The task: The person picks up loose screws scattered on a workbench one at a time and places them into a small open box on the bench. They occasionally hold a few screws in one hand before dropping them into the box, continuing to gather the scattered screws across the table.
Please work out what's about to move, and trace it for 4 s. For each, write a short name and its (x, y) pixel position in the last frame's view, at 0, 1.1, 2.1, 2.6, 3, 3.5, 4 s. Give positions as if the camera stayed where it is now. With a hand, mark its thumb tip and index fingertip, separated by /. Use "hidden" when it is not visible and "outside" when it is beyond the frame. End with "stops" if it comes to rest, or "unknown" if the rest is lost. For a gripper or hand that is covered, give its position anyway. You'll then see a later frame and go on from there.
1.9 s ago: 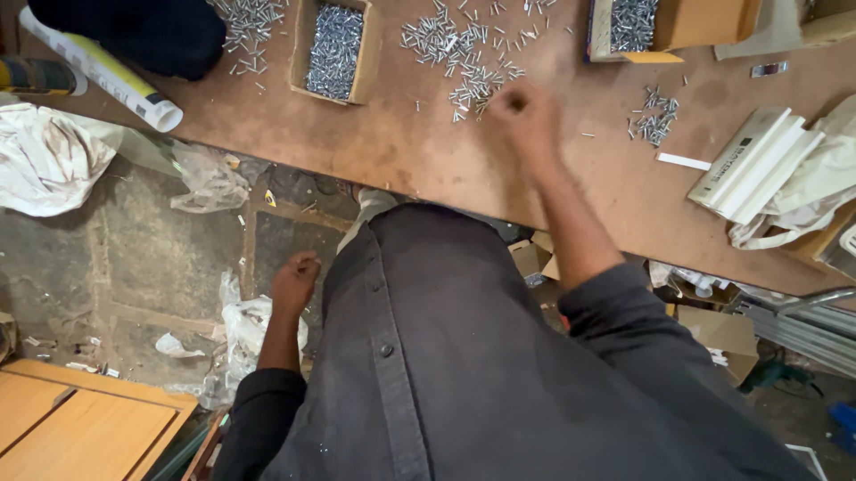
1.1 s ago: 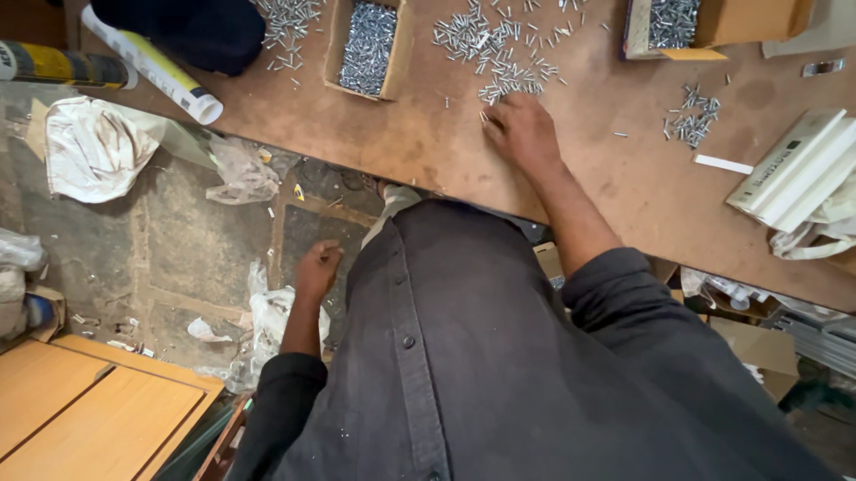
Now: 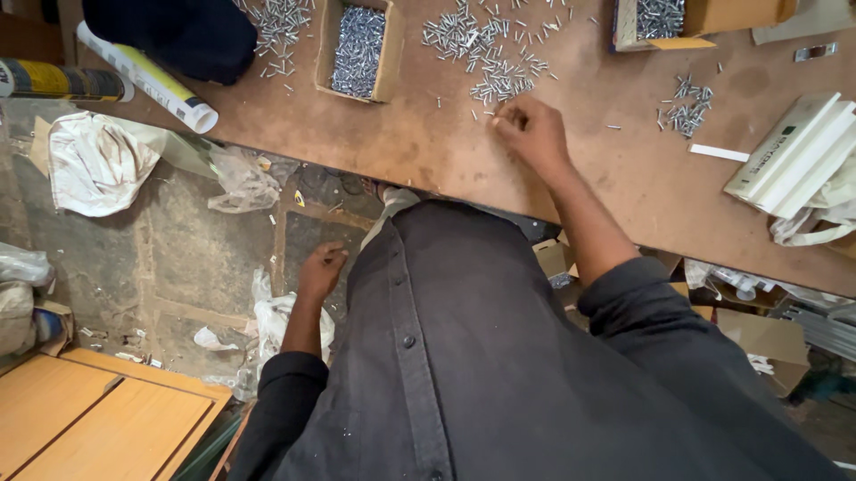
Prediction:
left hand: (348, 249)/(341, 239) (351, 244)/(345, 233) (346, 227)/(344, 220) (351, 105)/(358, 118) outside outside (325, 162)/(336, 158)
right hand: (498, 119)/(504, 113) (630, 19)/(641, 11) (469, 129)/(471, 126) (400, 151)/(409, 144) (418, 191)/(424, 191) (464, 180)/(469, 180) (519, 114)/(533, 109)

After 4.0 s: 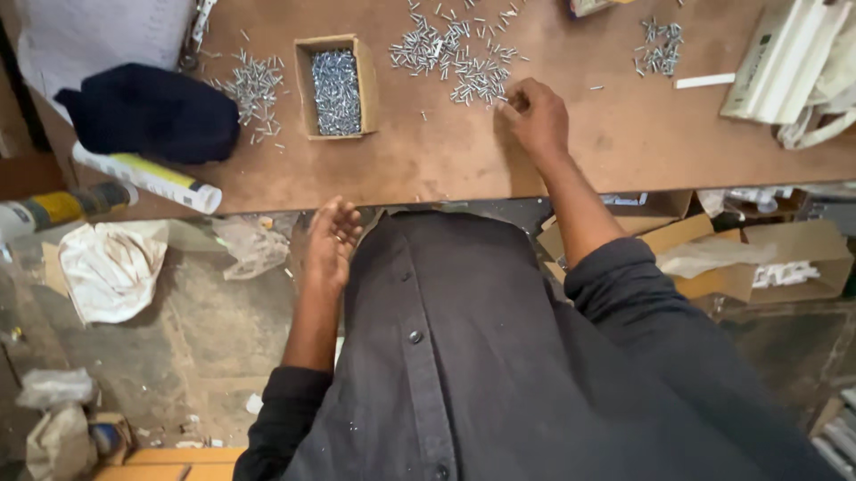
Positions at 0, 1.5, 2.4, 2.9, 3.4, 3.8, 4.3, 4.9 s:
small silver screw: hidden (481, 100) (527, 97) (533, 86) (533, 84) (537, 82) hidden hidden
left hand: (329, 205)/(337, 198) (368, 215)/(371, 209) (388, 200)/(390, 194) (386, 209)/(388, 203) (386, 206)/(389, 201) (384, 204)/(387, 197) (387, 208)/(388, 201) (385, 213)/(386, 207)
right hand: (499, 104)/(510, 95) (487, 104)/(480, 93) (552, 94)/(529, 67) (545, 95)/(538, 62) (544, 90)/(539, 64) (549, 79)/(541, 62) outside (516, 60)/(518, 55)

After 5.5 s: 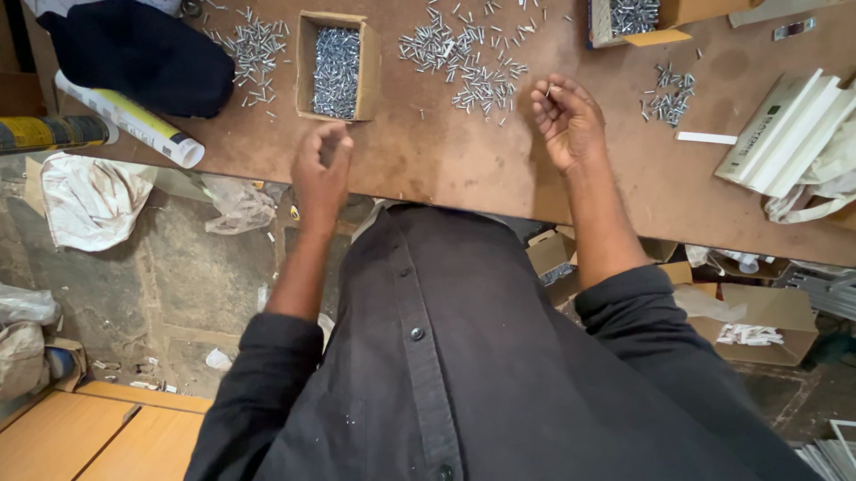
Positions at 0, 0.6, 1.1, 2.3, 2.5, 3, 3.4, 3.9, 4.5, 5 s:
small silver screw: (547, 91) (527, 73) (541, 79) hidden hidden hidden hidden hidden hidden hidden
left hand: (347, 143)/(339, 129) (363, 157)/(348, 116) (367, 161)/(348, 115) (331, 135)/(317, 92) (331, 127)/(325, 83) (349, 136)/(353, 91) (366, 146)/(374, 102) (386, 150)/(394, 111) (371, 141)/(376, 100) (364, 122)/(371, 95)
right hand: (555, 86)/(553, 73) (527, 72)/(531, 67) (555, 84)/(552, 55) (467, 134)/(465, 133) (509, 132)/(506, 136) (417, 186)/(414, 186) (479, 239)/(474, 237) (487, 271)/(488, 269) (472, 256)/(479, 256) (475, 259)/(481, 256)

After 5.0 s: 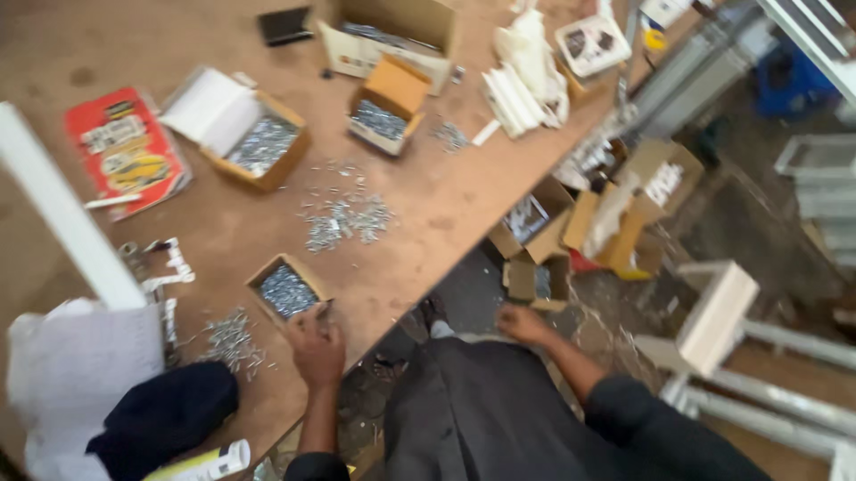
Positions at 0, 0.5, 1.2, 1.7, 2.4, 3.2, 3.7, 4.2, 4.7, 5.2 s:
yellow tape measure: (654, 39) (654, 39) (654, 39) (652, 47) (635, 28) hidden hidden hidden hidden hidden
left hand: (332, 325)/(321, 305) (312, 322)/(301, 316) (342, 377)/(328, 379) (376, 441)/(360, 439) (396, 418)/(378, 414) (415, 318)/(407, 313) (371, 270)/(363, 267) (320, 252)/(326, 246) (328, 248)/(330, 248) (333, 247)/(339, 245)
right hand: (487, 322)/(488, 317) (604, 152)/(617, 126) (631, 89)/(639, 75) (637, 72)/(649, 48) (636, 50)/(640, 38) (517, 126)/(518, 116) (484, 228)/(475, 220) (473, 275)/(464, 262) (473, 275)/(464, 263) (467, 283)/(459, 271)

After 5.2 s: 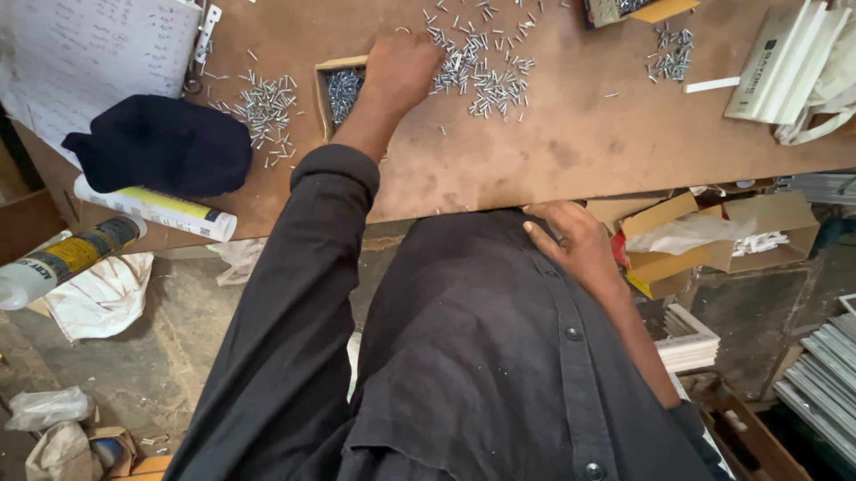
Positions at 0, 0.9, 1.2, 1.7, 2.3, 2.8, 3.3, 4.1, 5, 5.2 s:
few small silver screws: hidden (443, 67) hidden hidden hidden hidden (439, 99) hidden hidden (437, 96)
left hand: (425, 63)/(432, 65) (426, 54)/(445, 54) (450, 104)/(437, 113) (433, 150)/(434, 152) (432, 81)/(435, 81) (433, 87)/(432, 78) (437, 92)/(447, 88) (455, 101)/(451, 89) (452, 92)/(447, 95) (436, 91)/(432, 91)

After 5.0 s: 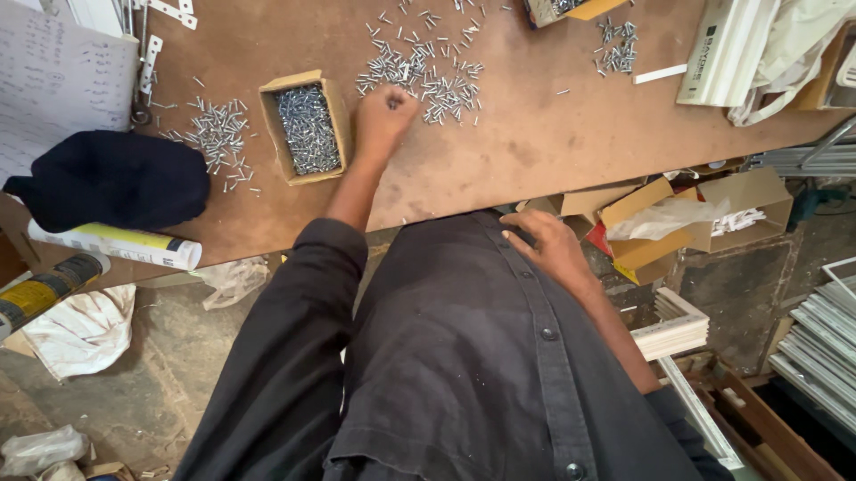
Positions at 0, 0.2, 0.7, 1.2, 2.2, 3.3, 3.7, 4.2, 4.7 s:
left hand: (413, 99)/(409, 103) (396, 100)/(393, 101) (383, 98)/(402, 79) (232, 104)/(226, 95) (291, 187)/(279, 180) (372, 261)/(363, 253) (387, 240)/(385, 234) (419, 195)/(441, 188) (396, 153)/(414, 150)
right hand: (506, 235)/(507, 219) (512, 232)/(512, 216) (539, 205)/(538, 191) (543, 187)/(538, 172) (483, 161)/(483, 151) (439, 82)/(437, 89) (473, 72)/(468, 89) (420, 222)/(422, 250) (369, 203)/(392, 230)

